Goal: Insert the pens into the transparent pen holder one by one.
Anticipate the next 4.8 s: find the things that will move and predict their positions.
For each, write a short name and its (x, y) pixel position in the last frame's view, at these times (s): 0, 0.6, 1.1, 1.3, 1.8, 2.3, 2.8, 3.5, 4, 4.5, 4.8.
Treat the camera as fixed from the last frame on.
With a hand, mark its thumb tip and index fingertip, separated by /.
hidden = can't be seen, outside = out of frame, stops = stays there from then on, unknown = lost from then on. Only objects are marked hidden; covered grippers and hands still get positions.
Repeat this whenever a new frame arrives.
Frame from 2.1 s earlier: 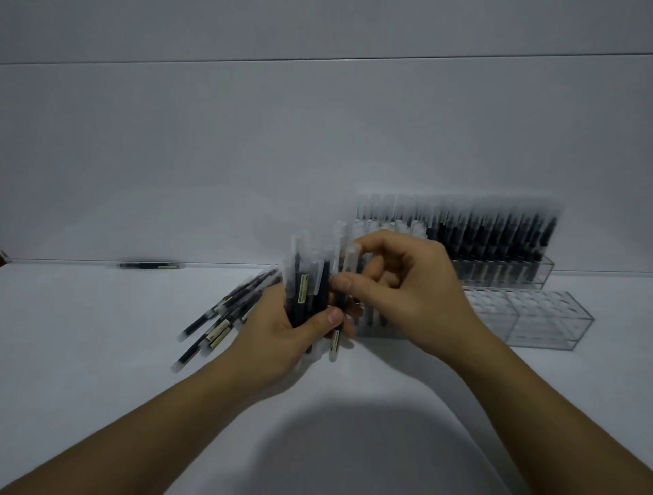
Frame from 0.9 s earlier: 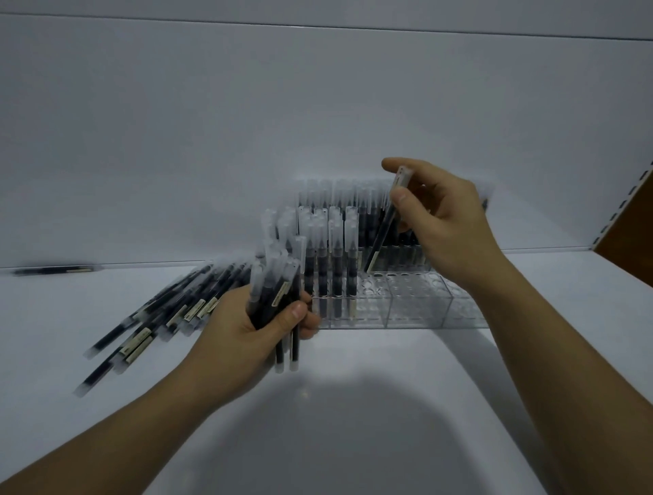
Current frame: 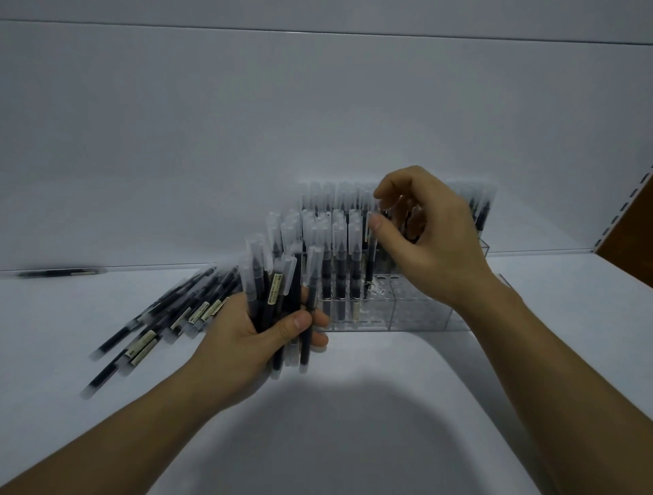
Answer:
bunch of black pens: (278, 296) (276, 300) (278, 301) (273, 299) (269, 293) (255, 288) (245, 288) (277, 302) (280, 296) (281, 295) (285, 298)
black pen with clear cap: (310, 308) (324, 296) (392, 232) (385, 234) (374, 257) hidden hidden hidden hidden hidden hidden
black pen with clear cap: hidden hidden (308, 298) (309, 303) (309, 303) (303, 297) (315, 280) (404, 190) (397, 237) (380, 251) (375, 264)
left hand: (300, 316)/(311, 305) (302, 314)/(315, 298) (301, 317)/(310, 302) (306, 313)/(309, 307) (299, 311)/(308, 305) (291, 296)/(300, 295) (281, 285)/(298, 293) (308, 310)/(316, 302) (300, 315)/(313, 302) (301, 313)/(306, 311) (303, 313)/(309, 314)
right hand: (372, 217)/(378, 201) (332, 250)/(339, 227) (410, 188)/(421, 170) (396, 194)/(407, 177) (373, 225)/(383, 210) (354, 240)/(350, 231) (340, 257)/(335, 238) (381, 220)/(436, 100) (405, 185)/(413, 174) (370, 210)/(394, 194) (366, 219)/(385, 212)

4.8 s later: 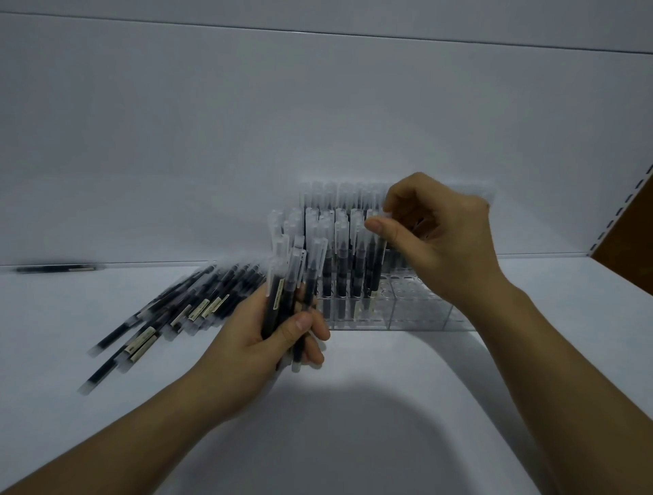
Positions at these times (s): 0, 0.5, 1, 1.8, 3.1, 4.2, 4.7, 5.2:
bunch of black pens: (288, 296) (286, 294) (278, 289) (305, 313) (287, 297) (270, 289) (273, 281) (290, 286)
black pen with clear cap: (308, 301) (311, 293) (324, 283) (407, 253) (368, 260) hidden hidden hidden
black pen with clear cap: hidden hidden hidden hidden (310, 309) (398, 173) (423, 204) (406, 211)
left hand: (306, 311)/(311, 312) (305, 307)/(313, 305) (297, 302)/(311, 291) (285, 328)/(313, 303) (301, 312)/(305, 304) (288, 294)/(300, 324) (293, 292)/(316, 277) (296, 314)/(313, 293)
right hand: (369, 219)/(389, 212) (359, 222)/(370, 214) (340, 244)/(339, 210) (404, 208)/(402, 200) (367, 225)/(367, 204) (405, 195)/(421, 202) (391, 211)/(429, 133) (392, 224)/(425, 137)

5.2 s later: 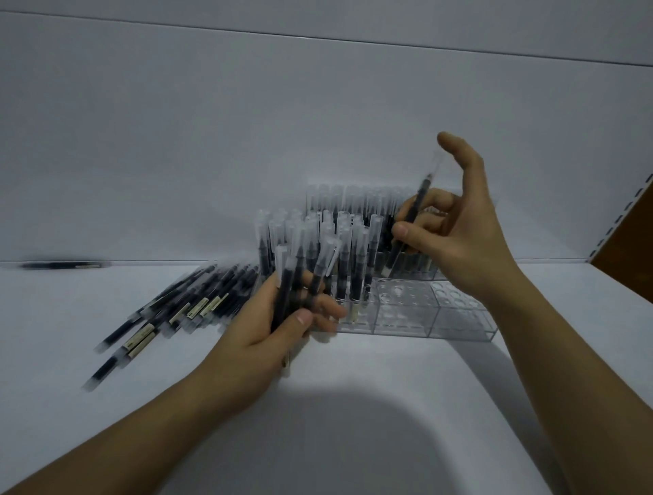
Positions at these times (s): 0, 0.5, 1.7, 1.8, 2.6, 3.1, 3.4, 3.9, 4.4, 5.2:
bunch of black pens: (298, 286) (303, 288) (291, 295) (287, 296) (290, 301) (294, 299) (292, 298) (288, 294) (285, 295) (301, 299)
black pen with clear cap: (412, 214) (377, 262) hidden hidden hidden hidden hidden hidden hidden hidden
black pen with clear cap: hidden (316, 293) (329, 290) (343, 271) (394, 241) (381, 260) (374, 272) hidden hidden hidden
black pen with clear cap: hidden hidden hidden hidden hidden hidden (316, 297) (319, 297) (333, 283) (416, 243)
black pen with clear cap: hidden hidden hidden hidden hidden hidden hidden (301, 291) (301, 292) (321, 293)
left hand: (303, 314)/(320, 294) (310, 316)/(327, 299) (309, 303)/(316, 297) (306, 302)/(320, 294) (309, 318)/(326, 290) (306, 312)/(323, 304) (307, 309)/(324, 302) (304, 300)/(317, 293) (300, 291)/(320, 302) (309, 313)/(320, 309)
right hand: (398, 228)/(433, 143) (368, 243)/(378, 211) (359, 240)/(353, 232) (373, 227)/(371, 224) (410, 198)/(426, 183) (384, 223)/(396, 212) (377, 233)/(386, 230) (348, 260)/(342, 231) (364, 234)/(370, 209) (439, 195)/(446, 183)

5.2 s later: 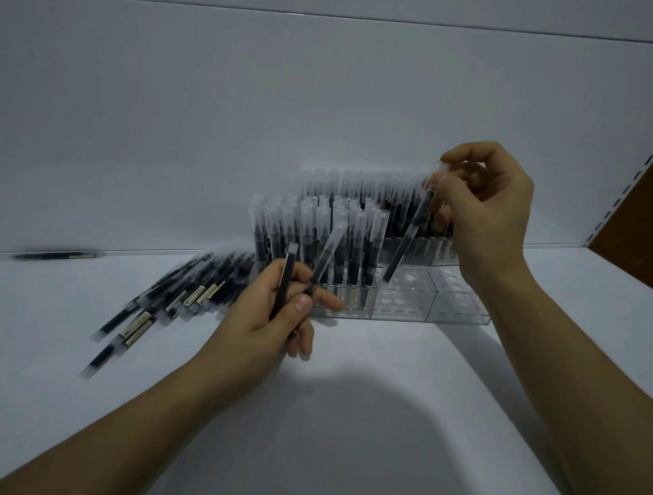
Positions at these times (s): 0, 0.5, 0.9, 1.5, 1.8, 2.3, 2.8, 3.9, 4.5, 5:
bunch of black pens: (297, 284) (299, 287) (301, 285) (298, 279) (284, 281) hidden hidden hidden hidden hidden
black pen with clear cap: (413, 227) (402, 220) (390, 236) (389, 239) hidden hidden hidden hidden hidden hidden
black pen with clear cap: (317, 278) (321, 283) (322, 282) (322, 275) (319, 278) (376, 242) (407, 221) (387, 248) hidden hidden
black pen with clear cap: (280, 299) (282, 299) (282, 298) (280, 294) (272, 288) (277, 289) (326, 304) (333, 308) (313, 289) (378, 239)
left hand: (306, 298)/(317, 294) (307, 300)/(317, 290) (311, 297)/(319, 289) (308, 292)/(319, 281) (298, 285)/(315, 274) (285, 279)/(289, 294) (328, 315)/(318, 307) (327, 317)/(322, 304) (316, 296)/(294, 277) (293, 294)/(305, 270)
right hand: (437, 178)/(444, 165) (422, 178)/(430, 166) (398, 200)/(402, 188) (400, 203)/(398, 191) (353, 235)/(342, 212) (404, 186)/(418, 162) (422, 174)/(433, 164) (387, 216)/(396, 206) (334, 279)/(344, 273) (374, 241)/(369, 161)

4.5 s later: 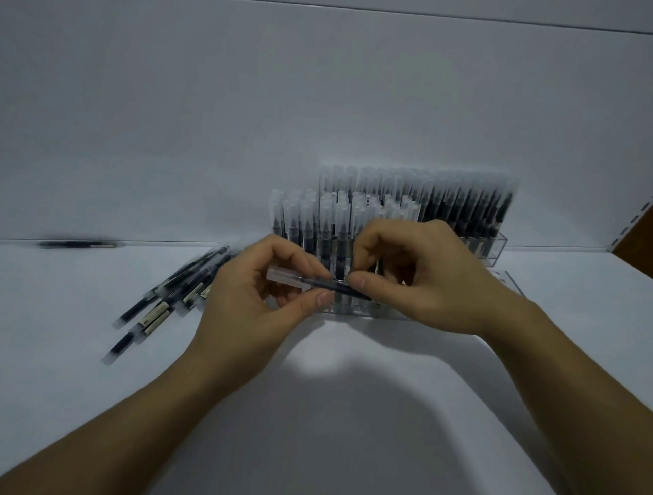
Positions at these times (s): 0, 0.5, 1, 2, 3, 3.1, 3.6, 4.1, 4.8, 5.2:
black pen with clear cap: (332, 286) (400, 237) (423, 215) (408, 249) (403, 255) (401, 257) hidden hidden hidden hidden
black pen with clear cap: (75, 244) (75, 244) (75, 244) (75, 244) (75, 244) (75, 244) (75, 244) (68, 247) (123, 248) hidden
left hand: (335, 293)/(314, 273) (311, 290)/(324, 266) (347, 337)/(359, 290) (346, 332)/(355, 281) (345, 334)/(357, 280) (343, 333)/(357, 281) (300, 333)/(317, 312) (90, 269)/(112, 241) (153, 248)/(153, 251) (234, 270)/(192, 264)
right hand: (352, 277)/(363, 271) (395, 239)/(393, 158) (435, 188)/(453, 150) (412, 201)/(423, 191) (408, 207)/(419, 207) (406, 208)/(416, 212) (365, 247)/(365, 242) (221, 292)/(212, 296) (224, 320)/(208, 330) (226, 323)/(216, 331)

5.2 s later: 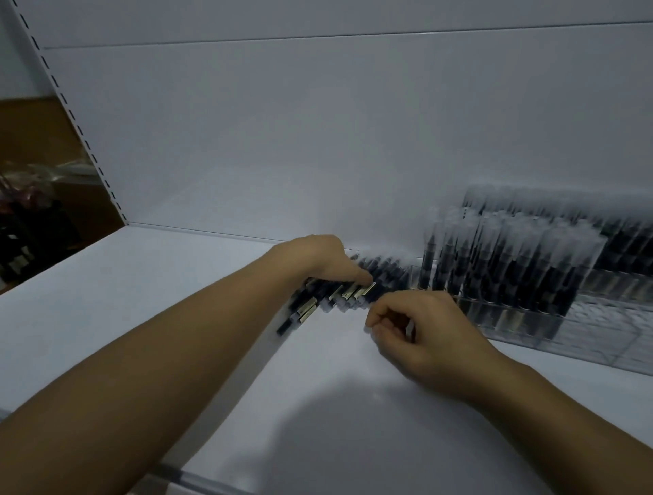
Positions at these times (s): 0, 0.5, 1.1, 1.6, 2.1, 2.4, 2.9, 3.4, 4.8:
bunch of black pens: (321, 289) (335, 272) (321, 219) (415, 211) (399, 201) (383, 214) (482, 272) (514, 281) (507, 275)
black pen with clear cap: hidden hidden hidden (448, 264) (480, 268) (517, 250) (595, 229) outside (611, 238)
left hand: (373, 277)/(333, 266) (361, 286)/(342, 268) (351, 222)/(342, 210) (447, 179)/(432, 170) (416, 167)/(417, 165) (403, 185)/(399, 181) (518, 273)/(504, 261) (552, 283)/(543, 278) (538, 292)/(531, 274)
right hand: (375, 326)/(367, 331) (381, 326)/(372, 328) (384, 326)/(376, 331) (446, 293)/(460, 271) (507, 298)/(500, 286) (533, 287)/(538, 284) (596, 232)/(574, 247) outside (618, 215)/(646, 172)

